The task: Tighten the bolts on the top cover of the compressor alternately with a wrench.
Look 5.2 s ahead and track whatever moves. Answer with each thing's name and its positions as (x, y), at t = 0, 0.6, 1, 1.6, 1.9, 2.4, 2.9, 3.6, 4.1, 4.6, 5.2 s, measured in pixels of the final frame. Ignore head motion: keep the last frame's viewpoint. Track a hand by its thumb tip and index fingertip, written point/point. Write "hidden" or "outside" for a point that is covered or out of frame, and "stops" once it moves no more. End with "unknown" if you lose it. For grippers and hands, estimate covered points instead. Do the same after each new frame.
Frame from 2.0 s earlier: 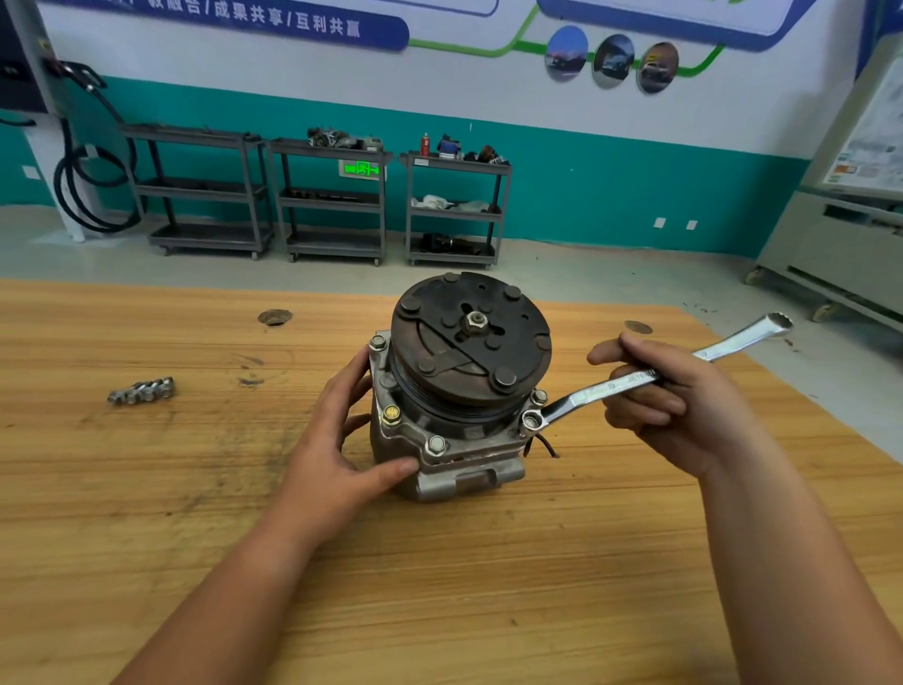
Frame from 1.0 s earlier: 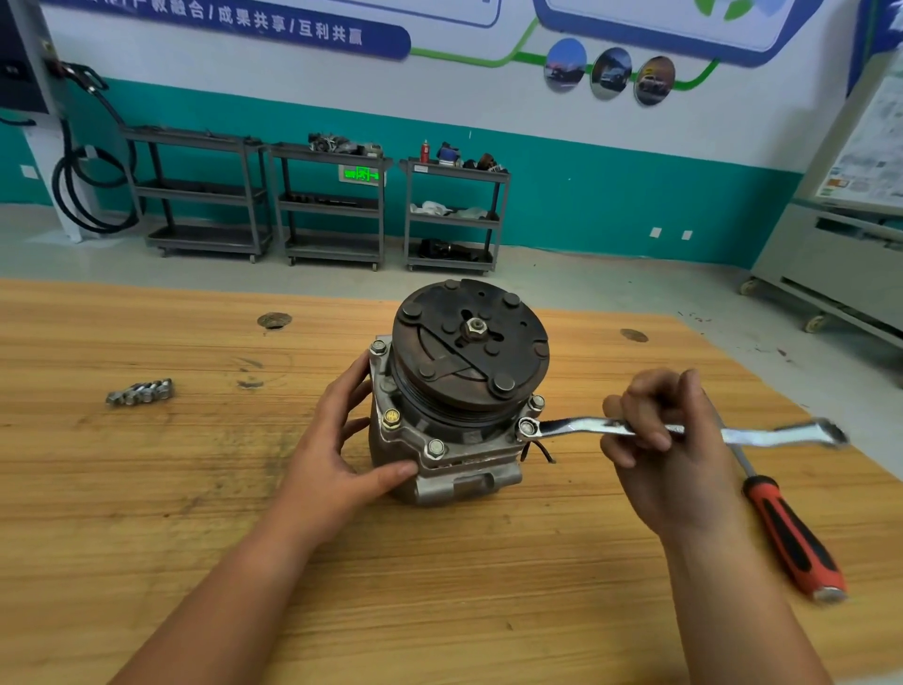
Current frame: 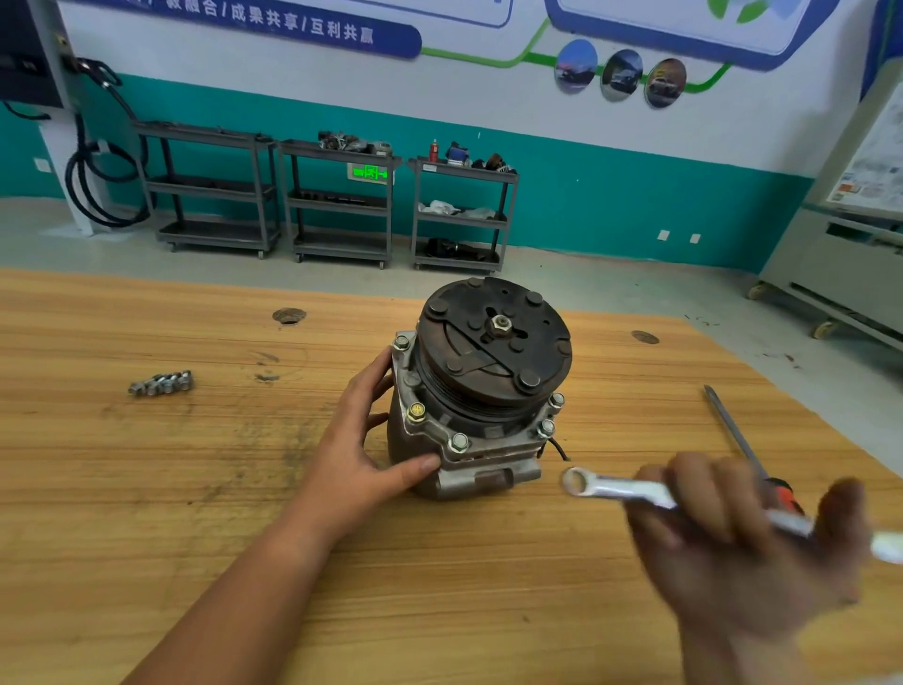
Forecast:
silver double-ended ring wrench: (755, 516) (641, 365) (617, 340) (665, 534) (609, 546) (662, 387) (681, 533) (716, 451) (664, 406) (480, 560) (718, 448)
left hand: (447, 470)/(394, 342) (474, 498)/(392, 346) (469, 498)/(394, 344) (456, 486)/(393, 343) (456, 485)/(391, 342) (459, 494)/(389, 344) (457, 502)/(389, 343) (459, 501)/(390, 342) (457, 507)/(387, 344) (463, 494)/(397, 339) (457, 502)/(390, 342)
right hand: (801, 457)/(742, 516) (623, 295)/(612, 365) (602, 273)/(606, 342) (713, 469)/(653, 527) (527, 513)/(552, 589) (639, 332)/(644, 386) (651, 436)/(654, 518) (768, 385)/(700, 456) (721, 349)/(660, 410) (428, 507)/(466, 552) (751, 386)/(680, 417)

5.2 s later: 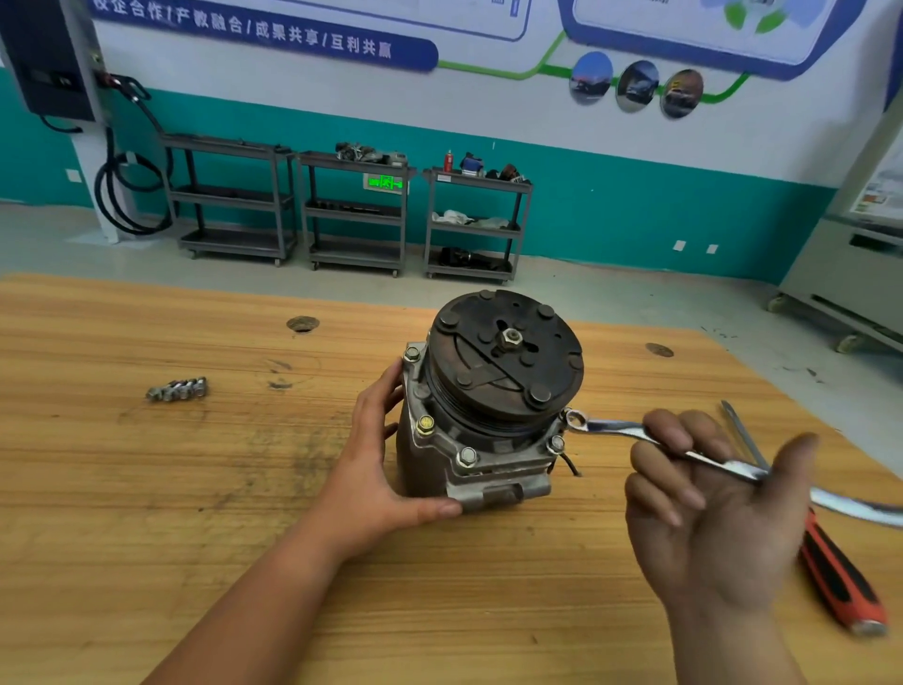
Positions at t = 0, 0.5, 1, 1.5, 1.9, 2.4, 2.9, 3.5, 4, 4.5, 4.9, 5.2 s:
silver double-ended ring wrench: (736, 469) (670, 389) (676, 554) (752, 609) (733, 446) (672, 381) (664, 571) (767, 518) (660, 382) (627, 356) (714, 491) (605, 605)
left hand: (466, 517)/(401, 353) (470, 516)/(403, 353) (468, 520)/(384, 347) (468, 515)/(386, 347) (468, 519)/(391, 349) (467, 515)/(395, 350) stops
right hand: (771, 406)/(696, 436) (662, 334)/(663, 397) (650, 504)/(657, 543) (821, 568)/(770, 621) (757, 368)/(725, 443) (649, 326)/(665, 382) (675, 512)/(669, 573) (736, 434)/(755, 494) (594, 356)/(633, 374) (582, 331)/(622, 349) (701, 428)/(705, 477) (592, 513)/(567, 561)

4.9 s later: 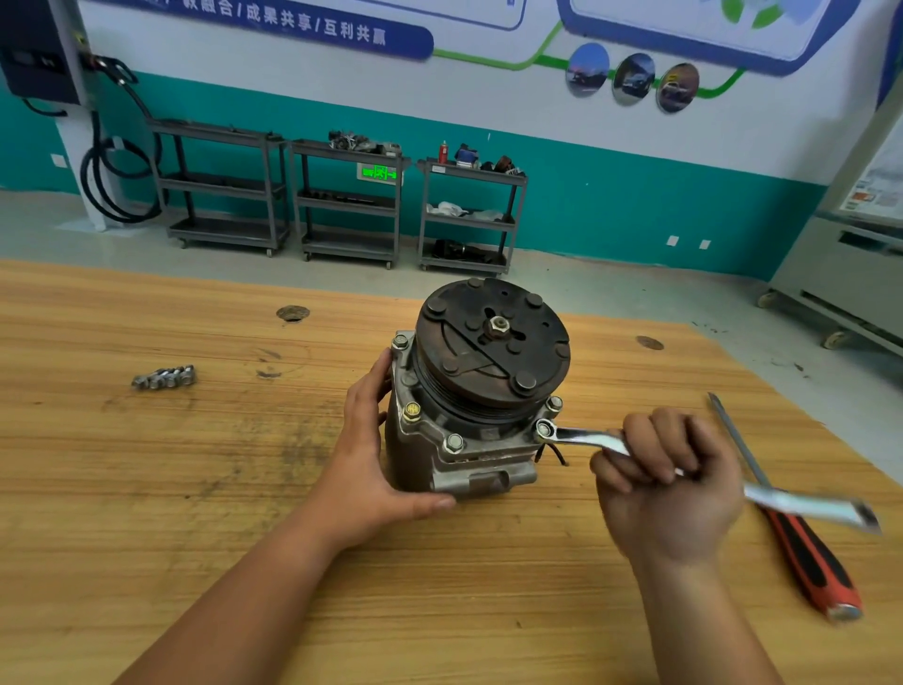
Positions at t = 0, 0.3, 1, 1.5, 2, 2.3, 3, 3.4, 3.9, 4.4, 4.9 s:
silver double-ended ring wrench: (694, 477) (585, 587) (677, 381) (636, 357) (654, 380) (708, 512) (721, 456) (639, 362) (703, 458) (537, 570) (707, 413)
left hand: (465, 510)/(391, 341) (462, 508)/(390, 339) (458, 511)/(393, 344) (463, 511)/(392, 341) (457, 503)/(393, 350) (463, 511)/(392, 348) (456, 504)/(392, 349) (444, 471)/(390, 346) (453, 497)/(389, 345) (456, 499)/(393, 345) (439, 475)/(388, 346)
right hand: (683, 416)/(687, 465) (574, 498)/(549, 545) (694, 323)/(673, 394) (590, 302)/(607, 354) (612, 325)/(646, 377) (700, 420)/(671, 488) (736, 372)/(699, 445) (611, 296)/(614, 364) (699, 380)/(673, 449) (451, 521)/(506, 572) (689, 334)/(673, 399)

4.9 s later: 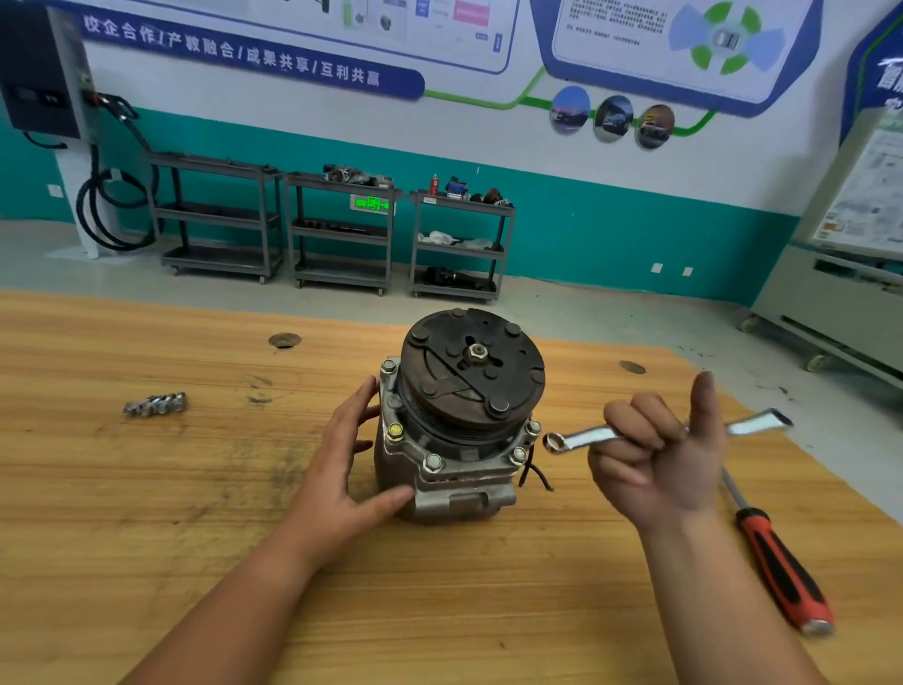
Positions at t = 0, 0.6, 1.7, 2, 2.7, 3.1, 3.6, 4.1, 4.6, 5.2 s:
silver double-ended ring wrench: (669, 432) (601, 382) (691, 466) (612, 394) (515, 596) (579, 654) (638, 616) (583, 675) (667, 456) (664, 461)
left hand: (422, 495)/(375, 372) (412, 485)/(375, 375) (412, 492)/(371, 378) (416, 489)/(371, 375) (426, 496)/(367, 371) (420, 517)/(443, 491) (482, 508)/(497, 557) (490, 526)/(511, 455) (423, 459)/(380, 364) (459, 470)/(377, 368)
right hand: (650, 360)/(639, 420) (561, 330)/(583, 384) (709, 402)/(671, 467) (618, 332)/(600, 406) (475, 516)/(497, 554) (547, 603)/(542, 667) (586, 591)/(509, 625) (511, 597)/(469, 604) (576, 448)/(571, 466) (575, 448)/(556, 472)

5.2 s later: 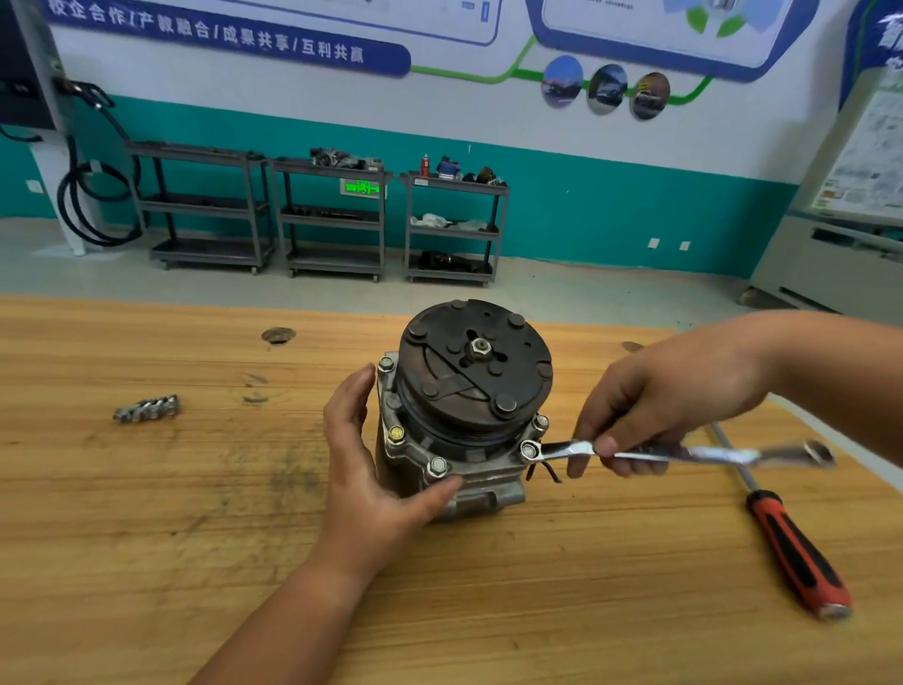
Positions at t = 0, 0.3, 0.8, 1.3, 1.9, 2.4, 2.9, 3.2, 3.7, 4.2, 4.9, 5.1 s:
silver double-ended ring wrench: (680, 453) (534, 585) (497, 575) (666, 382) (623, 382) (440, 548) (545, 615) (687, 471) (610, 350) (673, 584) (493, 608) (689, 603)
left hand: (466, 472)/(374, 366) (443, 464)/(370, 365) (457, 472)/(375, 370) (460, 493)/(377, 365) (455, 493)/(375, 366) (463, 483)/(377, 365) (460, 506)/(369, 366) (464, 501)/(374, 368) (454, 497)/(378, 366) stops
right hand: (586, 443)/(566, 467) (519, 509)/(510, 522) (500, 565)/(479, 522) (620, 410)/(581, 404) (576, 408)/(560, 423) (477, 495)/(439, 505) (505, 585)/(476, 558) (633, 467)/(617, 472) (565, 395)/(542, 391) (572, 493)/(598, 543) (516, 658)/(445, 541) (578, 533)/(555, 544)

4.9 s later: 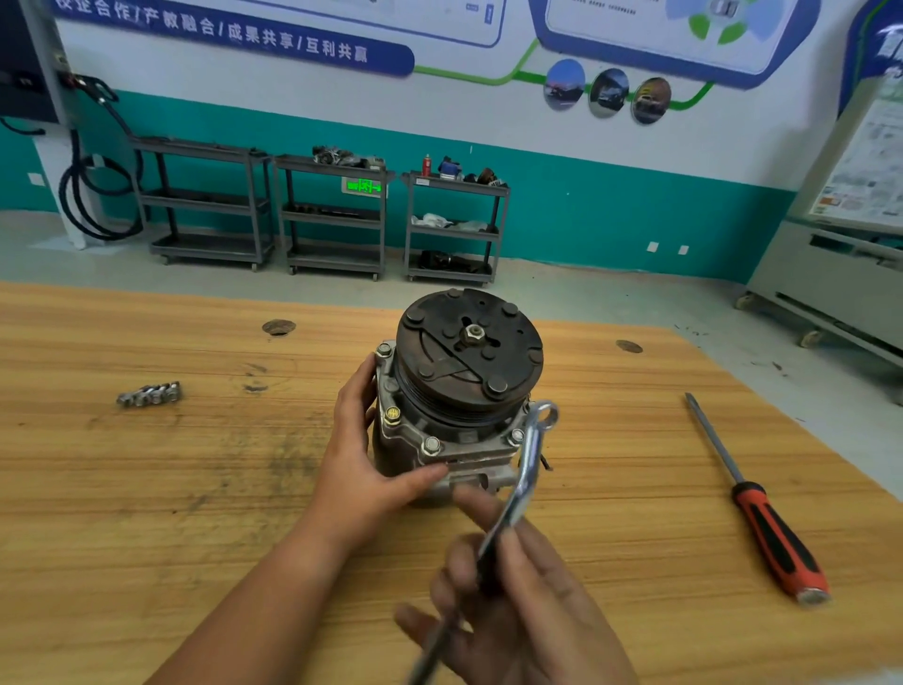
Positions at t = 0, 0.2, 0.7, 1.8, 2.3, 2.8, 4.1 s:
silver double-ended ring wrench: (480, 562) (667, 574) (632, 389) (461, 540) (433, 527) (681, 434) (612, 362)
left hand: (451, 480)/(380, 352) (447, 478)/(375, 352) (445, 477)/(378, 353) (454, 480)/(384, 355) (467, 484)/(406, 362) (444, 478)/(374, 351) (446, 476)/(380, 352)
right hand: (499, 598)/(437, 507) (565, 511)/(543, 520) (578, 408)/(550, 405) (491, 464)/(447, 491) (443, 527)/(404, 490) (638, 448)/(613, 449) (557, 390)/(582, 407)

